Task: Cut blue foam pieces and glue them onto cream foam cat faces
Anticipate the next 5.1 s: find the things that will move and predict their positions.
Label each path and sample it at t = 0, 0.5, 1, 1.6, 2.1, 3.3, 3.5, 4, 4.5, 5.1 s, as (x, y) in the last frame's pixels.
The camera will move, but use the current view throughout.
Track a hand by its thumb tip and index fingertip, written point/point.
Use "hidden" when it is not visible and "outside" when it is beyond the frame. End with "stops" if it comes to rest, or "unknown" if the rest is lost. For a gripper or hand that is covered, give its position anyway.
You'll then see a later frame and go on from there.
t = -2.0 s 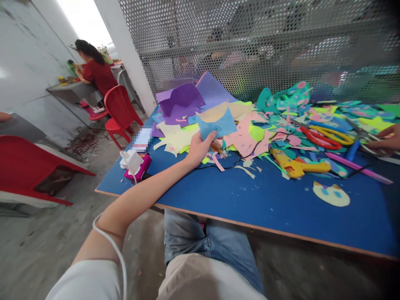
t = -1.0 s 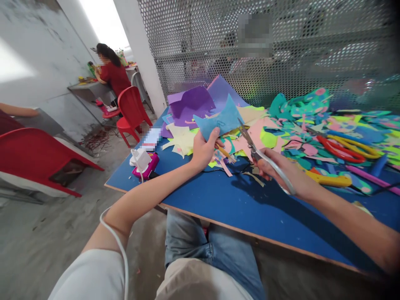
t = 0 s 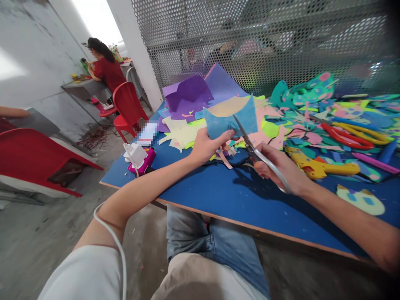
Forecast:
blue foam piece: (231, 122) (234, 124) (236, 130) (237, 134) (237, 136) (236, 139) (232, 131) (230, 116) (238, 120) (240, 121)
left hand: (236, 130)/(230, 141) (241, 133)/(231, 139) (238, 135)/(227, 144) (238, 137)/(228, 146) (238, 139)/(229, 147) (246, 145)/(235, 150) (244, 141)/(232, 143) (233, 123)/(223, 129) (239, 130)/(228, 136) (239, 132)/(228, 141)
right hand: (249, 163)/(257, 162) (254, 164)/(253, 162) (256, 165)/(255, 163) (253, 170)/(255, 164) (253, 168)/(256, 165) (252, 167)/(256, 166) (249, 163)/(257, 159) (248, 161)/(257, 159) (248, 163)/(259, 160) (251, 166)/(255, 162)

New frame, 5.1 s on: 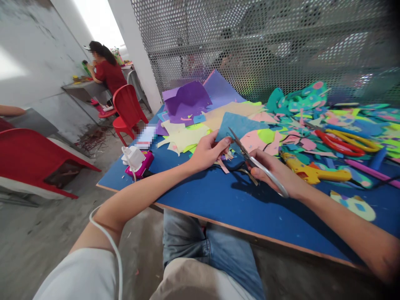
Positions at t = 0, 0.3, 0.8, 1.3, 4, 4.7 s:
large metal scissors: (249, 157) (248, 159) (248, 159) (247, 160) (252, 154) (255, 150)
blue foam piece: (236, 127) (239, 130) (240, 132) (235, 136) (237, 153) (237, 153)
left hand: (235, 138)/(225, 146) (236, 141)/(229, 148) (236, 143)/(229, 149) (240, 147)/(224, 154) (123, 176)/(118, 184) (111, 121)/(111, 123)

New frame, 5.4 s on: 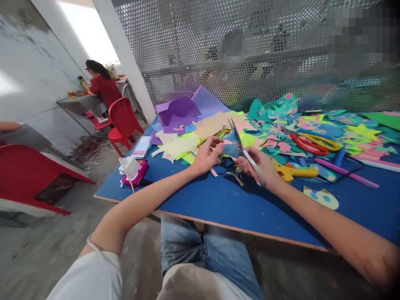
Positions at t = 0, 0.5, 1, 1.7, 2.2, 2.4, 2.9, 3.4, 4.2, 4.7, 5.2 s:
large metal scissors: (242, 151) (235, 160) (235, 163) (234, 158) (235, 160) (240, 152) (239, 155) (238, 158) (234, 161) (232, 162) (231, 163)
blue foam piece: (229, 150) (222, 144) (224, 151) (219, 150) (219, 156) (216, 149) (214, 138) (220, 142) (221, 146) (222, 148) (222, 152)
left hand: (224, 141)/(222, 143) (223, 148)/(221, 155) (227, 155)/(223, 165) (220, 144)/(217, 152) (224, 150)/(219, 159) (220, 147)/(218, 155) (216, 140)/(215, 146) (220, 145)/(221, 151) (222, 149)/(219, 155) (221, 150)/(217, 157) (223, 152)/(218, 160)
right hand: (232, 160)/(243, 160) (226, 171)/(238, 166) (237, 174)/(234, 172) (231, 165)/(238, 168) (234, 170)/(236, 170) (230, 164)/(242, 163) unknown

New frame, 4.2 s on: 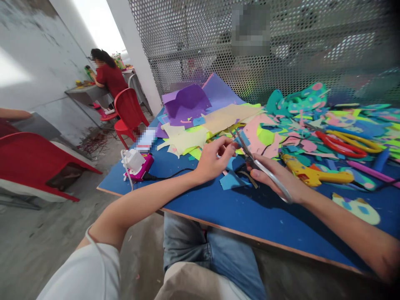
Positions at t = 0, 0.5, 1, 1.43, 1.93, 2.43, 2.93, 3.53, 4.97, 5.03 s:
large metal scissors: (251, 159) (248, 160) (248, 161) (259, 148) (254, 157) (252, 160) (251, 160) (249, 161) stops
blue foam piece: (238, 141) (239, 143) (239, 148) (233, 138) (234, 139) (235, 144) (236, 143) (236, 145) (239, 149) (240, 150)
right hand: (245, 171)/(253, 174) (242, 172)/(250, 173) (243, 174)/(250, 174) (247, 160)/(252, 161) (244, 170)/(254, 167) (246, 173)/(252, 172) (245, 173)/(251, 175) (243, 172)/(252, 176) (238, 173)/(252, 177) (237, 172)/(252, 177)

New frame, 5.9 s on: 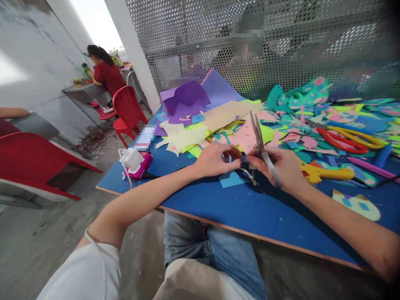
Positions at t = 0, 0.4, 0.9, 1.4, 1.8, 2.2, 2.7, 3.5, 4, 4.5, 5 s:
large metal scissors: (261, 150) (262, 150) (260, 151) (270, 146) (263, 150) (249, 158) stops
blue foam piece: (244, 158) (244, 160) (244, 159) (248, 155) (233, 133) (234, 138) (236, 140) stops
left hand: (240, 161)/(240, 160) (240, 163)/(239, 162) (243, 162)/(240, 162) (248, 159)/(242, 161) (233, 136)/(229, 142) (234, 140)/(227, 145) (236, 142)/(227, 148) (240, 144)/(228, 149) (240, 144)/(227, 149) (240, 147)/(233, 151) (238, 146)/(232, 150)
right hand: (244, 160)/(249, 160) (245, 162)/(249, 162) (243, 163)/(250, 165) (251, 158)/(256, 159) (250, 159)/(254, 162) (240, 171)/(249, 173) (239, 172)/(249, 172) (241, 172)/(251, 176) (239, 170)/(247, 172) stops

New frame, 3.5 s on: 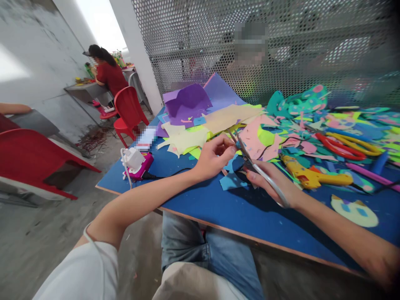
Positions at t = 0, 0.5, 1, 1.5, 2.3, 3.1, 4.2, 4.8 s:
large metal scissors: (251, 162) (250, 161) (249, 161) (249, 161) (249, 162) (261, 155) (266, 148) (267, 147)
blue foam piece: (239, 145) (238, 146) (239, 146) (238, 145) (235, 143) (244, 166) (247, 161) (246, 161)
left hand: (242, 147)/(230, 151) (242, 147)/(229, 151) (242, 150)/(234, 154) (240, 149)/(233, 152) (238, 147)/(229, 151) (240, 170)/(236, 171) (249, 164)/(243, 162) (250, 164)/(245, 161)
right hand: (242, 174)/(252, 179) (240, 173)/(248, 175) (240, 173)/(248, 174) (241, 173)/(247, 174) (238, 174)/(252, 180) (244, 168)/(249, 169) (247, 162)/(251, 164) (247, 161)/(250, 164)

